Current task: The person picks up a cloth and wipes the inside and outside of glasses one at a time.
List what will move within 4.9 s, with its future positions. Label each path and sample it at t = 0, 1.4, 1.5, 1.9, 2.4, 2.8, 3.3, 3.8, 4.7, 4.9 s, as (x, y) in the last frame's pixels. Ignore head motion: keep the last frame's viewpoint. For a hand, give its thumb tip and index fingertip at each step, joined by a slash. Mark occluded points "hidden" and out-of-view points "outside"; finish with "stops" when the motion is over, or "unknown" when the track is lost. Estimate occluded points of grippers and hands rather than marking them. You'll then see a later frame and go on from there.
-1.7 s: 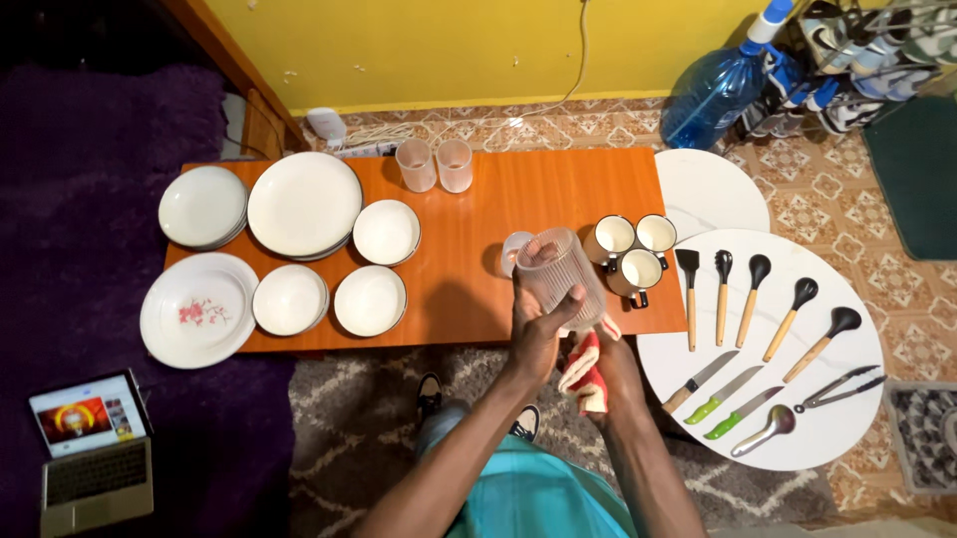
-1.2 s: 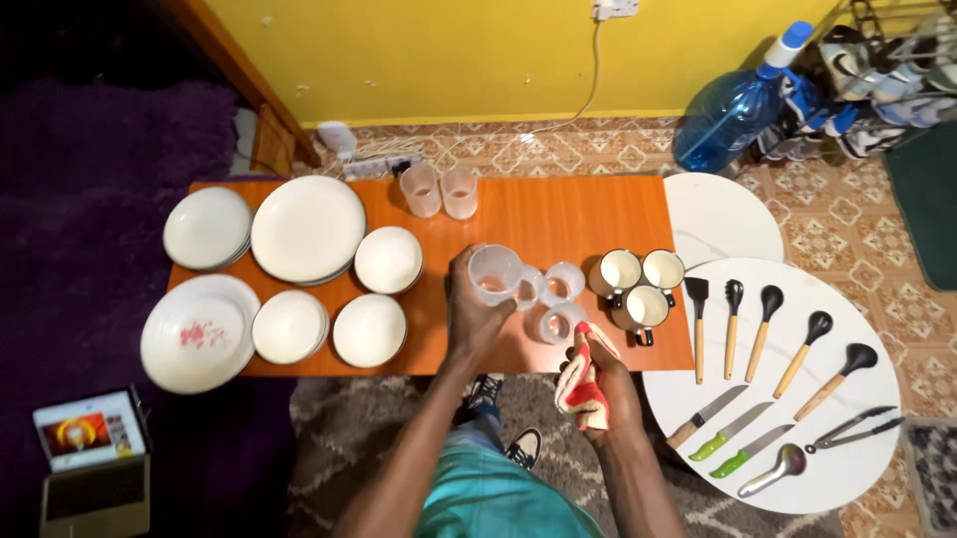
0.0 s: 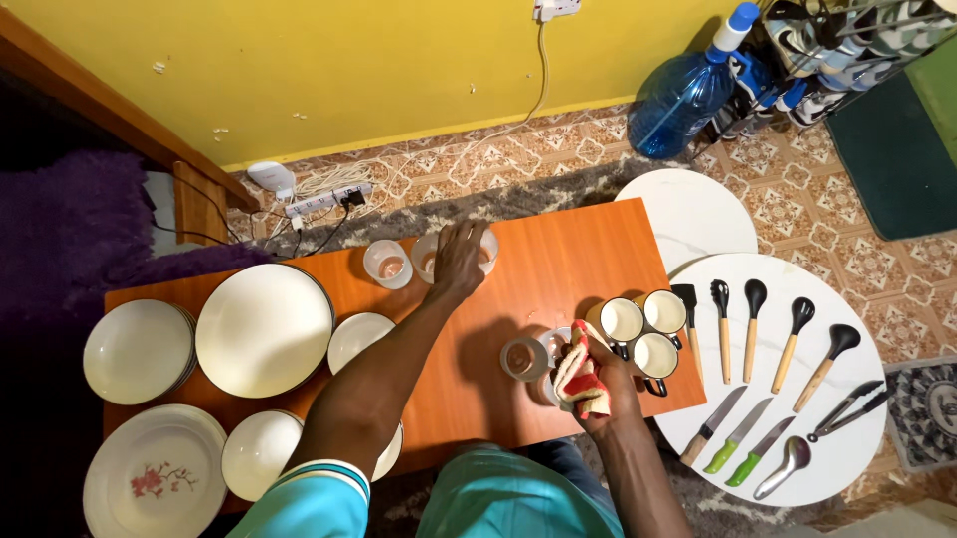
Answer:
red and white cloth: (579, 375) (574, 364) (573, 365) (574, 361) (589, 367) (597, 368) (613, 412) (669, 449) outside outside
ribbed clear glass: (523, 359) (523, 359) (523, 359) (523, 359) (523, 359) (523, 359) (526, 355) (541, 403) (601, 533) (576, 521)
left hand: (472, 265)/(486, 226) (412, 278)/(376, 235) (416, 278)/(374, 237) (469, 275)/(432, 211) (478, 262)/(472, 221) (470, 266)/(471, 228) (521, 381)/(520, 328) (564, 441)/(543, 378) (583, 530)/(619, 502) (558, 506)/(591, 485)
right hand: (591, 342)/(579, 332) (580, 328)/(567, 324) (579, 329)/(567, 325) (583, 325)/(570, 322) (597, 327)/(589, 322) (609, 337)/(598, 327) (633, 383)/(625, 372) (691, 423)/(674, 408) outside/(653, 518) (626, 531)/(634, 512)

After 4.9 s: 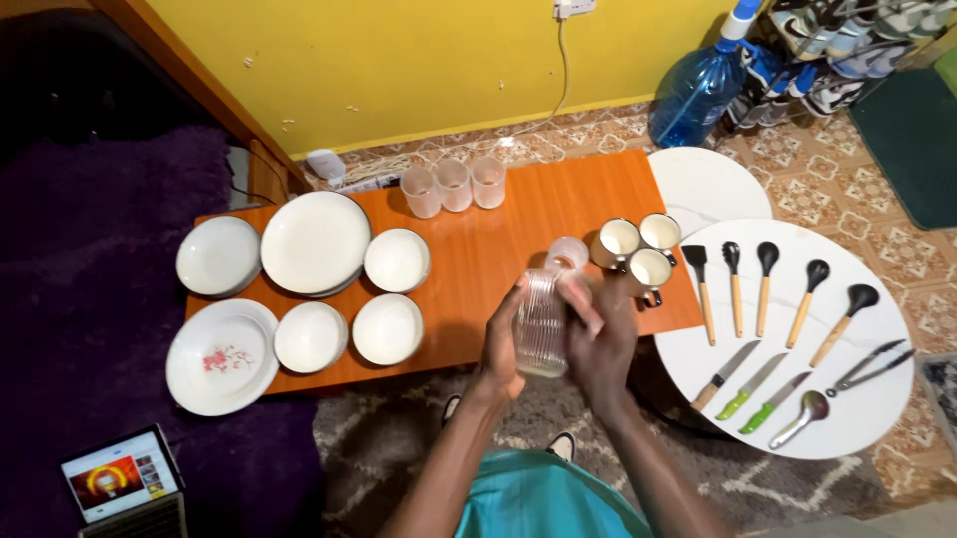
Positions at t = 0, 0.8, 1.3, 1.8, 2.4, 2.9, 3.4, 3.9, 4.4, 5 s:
red and white cloth: (580, 306) (495, 339) (549, 267) (524, 332) (489, 317) (501, 323) (533, 302) (586, 315) (596, 305) (503, 330)
ribbed clear glass: (543, 323) (512, 291) (522, 321) (509, 313) (480, 310) (484, 320) (493, 334) (484, 324) (474, 316) (487, 315)
left hand: (520, 279)/(550, 278) (482, 275)/(525, 288) (502, 283)/(543, 296) (493, 279)/(531, 287) (462, 282)/(505, 283) (456, 290)/(506, 292) (468, 295)/(518, 293) (454, 290)/(503, 287) (442, 281)/(502, 286) (463, 283)/(502, 287)
right hand: (573, 300)/(578, 278) (499, 345)/(485, 318) (534, 260)/(528, 243) (536, 291)/(520, 259) (491, 319)/(487, 284) (509, 304)/(527, 274) (536, 274)/(563, 252) (605, 300)/(608, 288) (590, 301)/(634, 280) (509, 329)/(497, 311)

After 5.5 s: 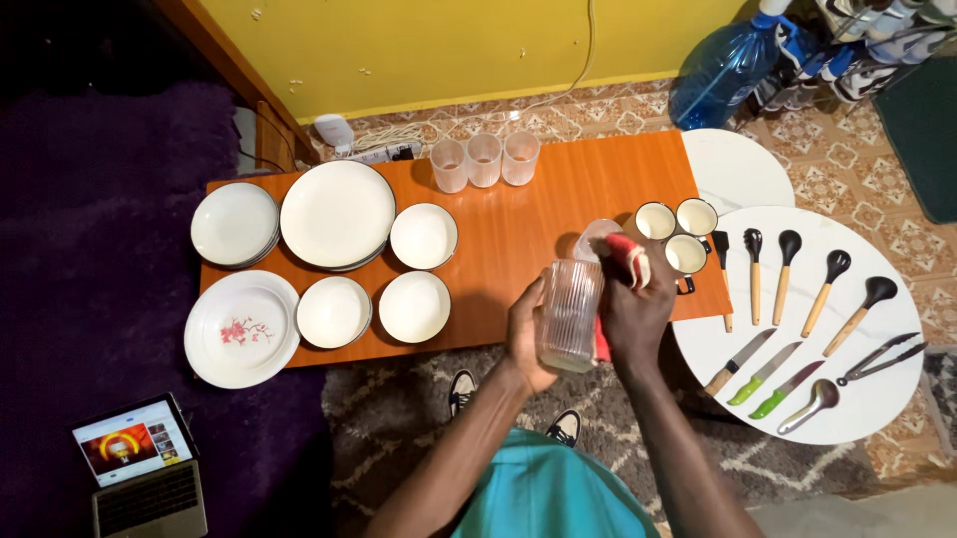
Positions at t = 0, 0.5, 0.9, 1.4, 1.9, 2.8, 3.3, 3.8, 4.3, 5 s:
red and white cloth: (627, 263) (590, 305) (624, 286) (558, 319) (610, 296) (623, 288) (575, 340) (602, 327) (626, 308) (618, 340)
ribbed clear glass: (570, 314) (564, 310) (569, 312) (559, 292) (564, 302) (569, 303) (545, 261) (558, 264) (567, 283) (595, 296)
left hand: (539, 276)/(579, 284) (540, 285)/(570, 286) (525, 262)/(580, 274) (533, 261)/(587, 270) (540, 260)/(580, 268) (545, 274)/(586, 274) (526, 262)/(558, 238) (556, 269)/(574, 236) (585, 317)/(569, 260) (616, 342)/(584, 258)
right hand: (602, 263)/(600, 247) (588, 308)/(576, 278) (614, 253)/(611, 253) (562, 323)/(561, 299) (596, 284)/(606, 278) (619, 266)/(612, 261) (589, 313)/(591, 305) (618, 309)/(625, 297) (623, 322)/(621, 293) (631, 292)/(624, 283)

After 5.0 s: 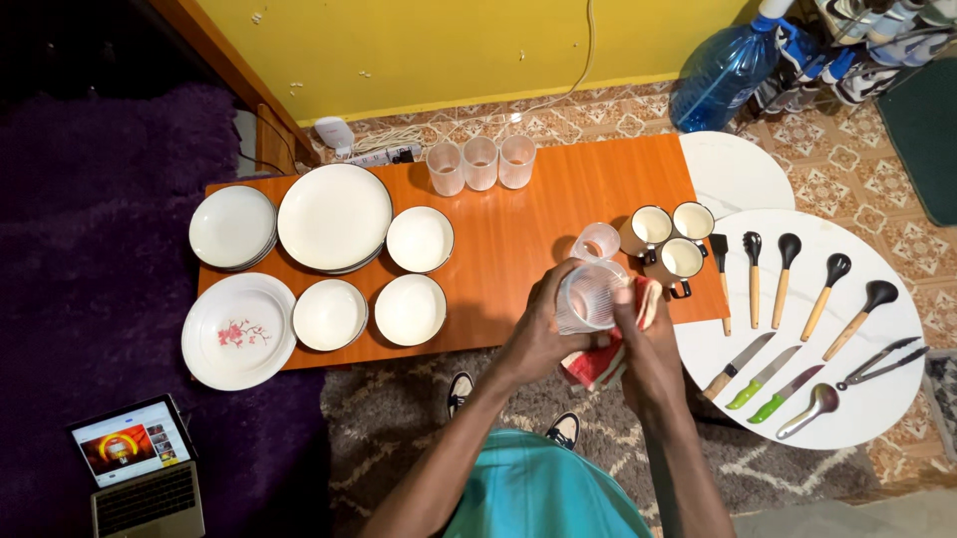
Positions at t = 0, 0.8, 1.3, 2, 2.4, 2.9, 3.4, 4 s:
red and white cloth: (613, 341) (637, 325) (562, 346) (555, 315) (555, 329) (570, 307) (571, 314) (589, 306)
ribbed clear glass: (589, 297) (565, 308) (564, 328) (564, 311) (572, 314) (568, 302) (586, 302) (589, 301)
left hand: (610, 343)/(578, 260) (529, 276)/(559, 282) (537, 283)/(545, 285) (548, 244)/(562, 257) (553, 251)/(563, 265) (552, 225)/(574, 248) (541, 238)/(576, 249) (562, 216)/(610, 236)
right hand: (625, 293)/(619, 284) (639, 311)/(650, 291) (550, 386)/(550, 357) (535, 369)/(532, 337) (555, 366)/(542, 320) (554, 353)/(554, 317) (573, 355)/(560, 303) (580, 344)/(574, 315)

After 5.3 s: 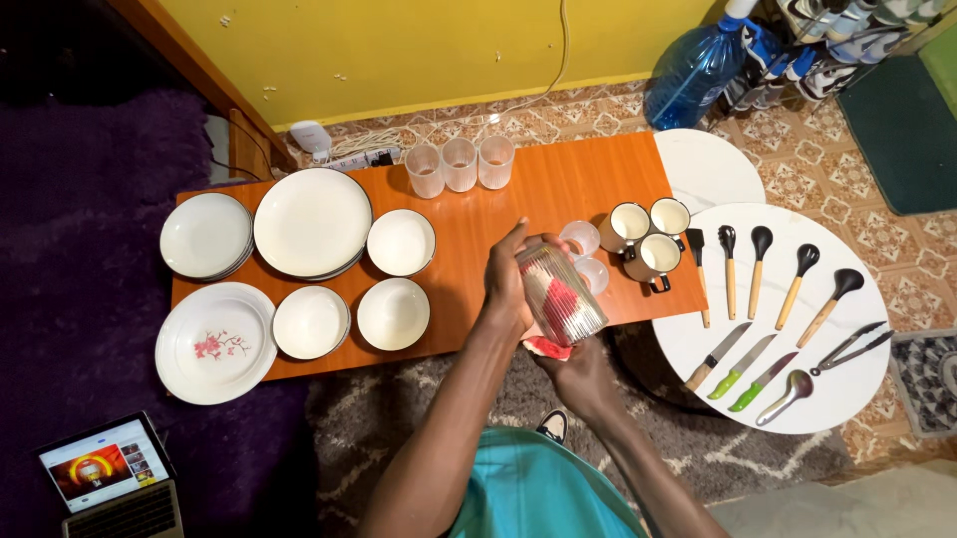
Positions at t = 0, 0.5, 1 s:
red and white cloth: (555, 309) (557, 312) (575, 306)
ribbed clear glass: (559, 293) (540, 286) (573, 300)
left hand: (521, 221)/(555, 246) (502, 215)/(529, 231) (549, 224)/(578, 244)
right hand: (534, 353)/(540, 347) (540, 355)/(548, 330) (548, 339)/(561, 308)

